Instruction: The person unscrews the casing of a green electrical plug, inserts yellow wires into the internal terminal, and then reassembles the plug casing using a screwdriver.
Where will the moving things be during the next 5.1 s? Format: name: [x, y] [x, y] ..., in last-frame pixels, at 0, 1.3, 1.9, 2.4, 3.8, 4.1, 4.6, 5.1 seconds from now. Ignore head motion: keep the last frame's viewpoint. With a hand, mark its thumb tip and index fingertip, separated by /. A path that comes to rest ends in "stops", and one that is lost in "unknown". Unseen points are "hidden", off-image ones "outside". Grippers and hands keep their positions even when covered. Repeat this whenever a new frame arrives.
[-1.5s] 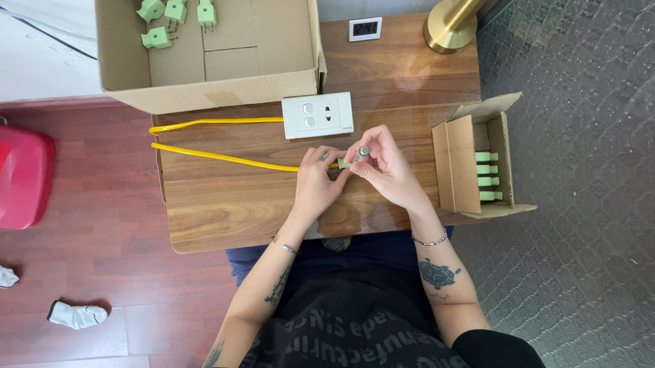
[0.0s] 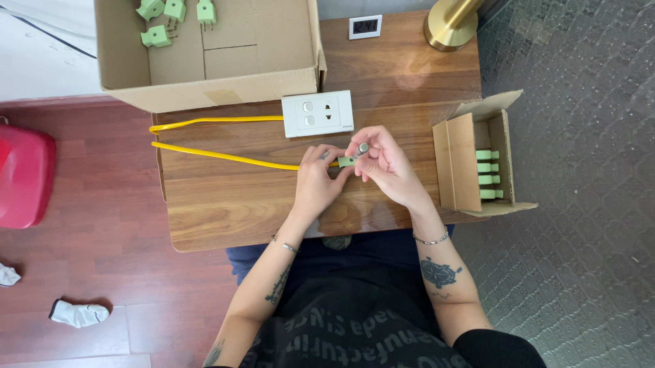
clear-handled tester screwdriver: [360, 150] [362, 150] [359, 151] [400, 130] [394, 117] stops
left hand: [354, 169]/[348, 155] [354, 168]/[348, 154] [354, 168]/[349, 154] [354, 168]/[349, 153] [350, 170]/[348, 152] [348, 170]/[348, 152] [347, 180]/[350, 162] [333, 176]/[336, 169]
right hand: [356, 159]/[354, 138] [358, 153]/[352, 149] [354, 155]/[352, 145] [396, 129]/[401, 122] [378, 148]/[372, 147] [380, 148]/[375, 145] [354, 176]/[356, 159] [353, 177]/[354, 161]

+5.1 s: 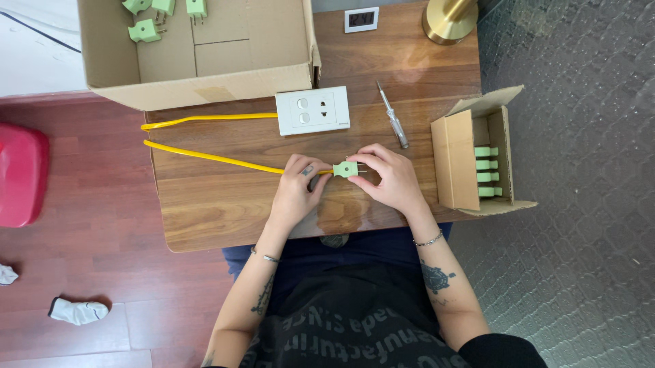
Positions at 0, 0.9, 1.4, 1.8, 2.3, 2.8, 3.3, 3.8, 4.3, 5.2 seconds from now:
green plug cover: [346, 169] [346, 169] [349, 167] [358, 146] [354, 151] [358, 148] [362, 141] stops
metal plug prong: hidden hidden hidden [360, 166] [360, 166] [360, 166] [360, 166] [360, 166] [360, 166] [364, 153]
right hand: [349, 176]/[350, 160] [349, 177]/[349, 161] [351, 176]/[351, 159] [367, 151]/[363, 142] [367, 154]/[357, 150] [364, 152]/[360, 147] [369, 150]/[364, 147] [365, 164]/[364, 164] [365, 164]/[366, 167] [375, 155]/[375, 157]

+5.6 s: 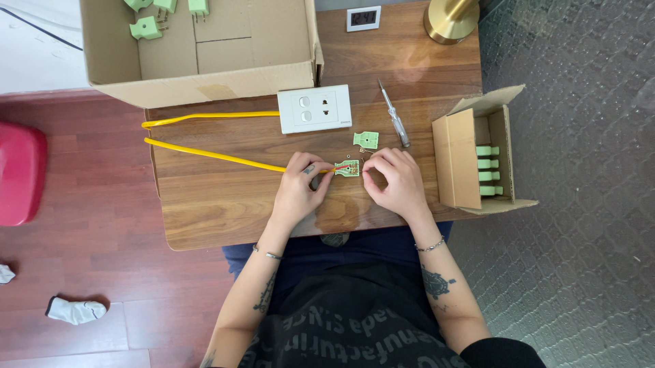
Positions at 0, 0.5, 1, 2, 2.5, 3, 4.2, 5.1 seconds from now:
metal plug prong: [360, 172] [359, 171] [360, 171] [367, 157] hidden hidden [368, 157] [359, 167]
left hand: [330, 174]/[333, 170] [331, 173]/[333, 169] [330, 173]/[333, 170] [330, 174]/[333, 170] [321, 173]/[330, 172] [319, 159]/[325, 155] [349, 176]/[347, 160] [348, 175]/[347, 160]
right hand: [365, 173]/[367, 171] [365, 172]/[366, 172] [364, 172]/[367, 173] [366, 164]/[371, 162] [353, 176]/[355, 161] [355, 175]/[357, 160] [374, 160]/[373, 158] [366, 168]/[366, 169]

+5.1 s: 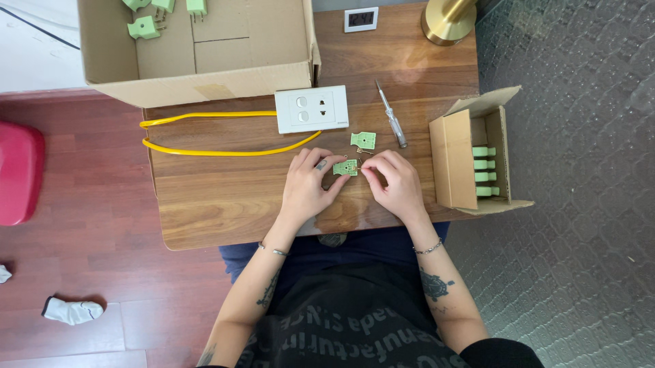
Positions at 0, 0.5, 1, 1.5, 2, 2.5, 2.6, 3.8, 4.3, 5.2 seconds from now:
green plug cover: [363, 140] [363, 140] [363, 140] [363, 140] [363, 140] [363, 140] [363, 140] [370, 143] [369, 140] [348, 168]
metal plug prong: [362, 151] [362, 151] [362, 151] [364, 152] [357, 163] [358, 164] [357, 164] [359, 164] [359, 164] hidden
right hand: [363, 168]/[363, 169] [362, 171]/[363, 171] [360, 170]/[361, 167] [373, 154]/[374, 156] [365, 162]/[365, 163] [364, 161]/[365, 163] [365, 162]/[365, 164] [379, 150]/[376, 139] [372, 152]/[379, 136] [352, 176]/[352, 158]

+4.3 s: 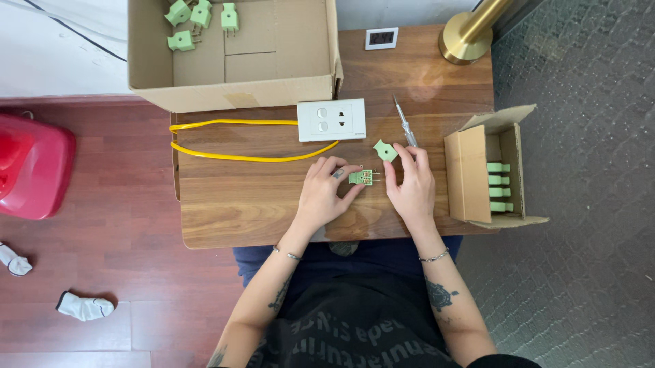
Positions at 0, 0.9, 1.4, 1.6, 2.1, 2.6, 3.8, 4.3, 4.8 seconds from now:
green plug cover: [385, 151] [363, 177] [362, 177] [362, 179] [364, 177] stops
left hand: [360, 184]/[359, 170] [358, 188]/[358, 163] [358, 189]/[358, 167] [358, 184]/[356, 172] [359, 186]/[357, 175] [350, 172]/[358, 170] [360, 177]/[358, 177] [359, 187]/[359, 182] [358, 189]/[362, 181]
right hand: [387, 162]/[395, 147] [368, 185]/[368, 167] [366, 185]/[365, 170] [367, 185]/[366, 170] [374, 184]/[373, 180] [369, 185]/[372, 169] stops

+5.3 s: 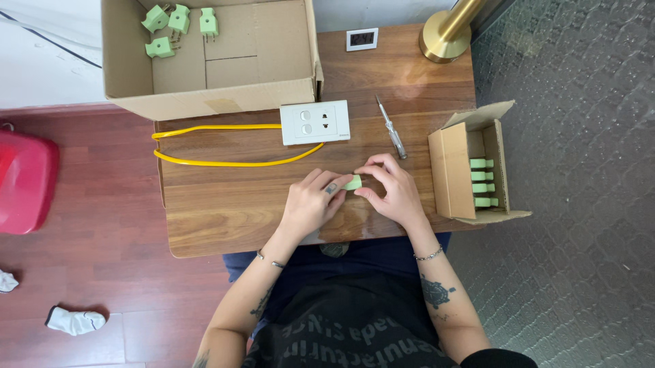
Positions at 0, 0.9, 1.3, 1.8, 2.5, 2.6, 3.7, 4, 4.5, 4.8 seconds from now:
clear-handled tester screwdriver: [391, 128] [391, 128] [391, 128] [391, 128] [391, 128] [391, 128] [374, 184] stops
green plug cover: [354, 182] [344, 161] [344, 162] [344, 165] [347, 166] [347, 165] [341, 161] stops
green plug base: [354, 183] [344, 162] [344, 163] [343, 166] [347, 167] [347, 166] [340, 160] stops
left hand: [341, 188]/[348, 181] [342, 171]/[342, 163] [343, 172]/[343, 164] [349, 177]/[346, 170] [348, 177]/[346, 170] [347, 177]/[346, 169] [340, 171]/[339, 163] stops
right hand: [354, 189]/[358, 172] [361, 169]/[359, 170] [361, 167]/[361, 170] [350, 165]/[350, 169] [367, 155]/[366, 152] [382, 148]/[386, 141] [378, 192]/[380, 189] [381, 190]/[381, 189] [375, 192]/[378, 188] [377, 185]/[378, 178]

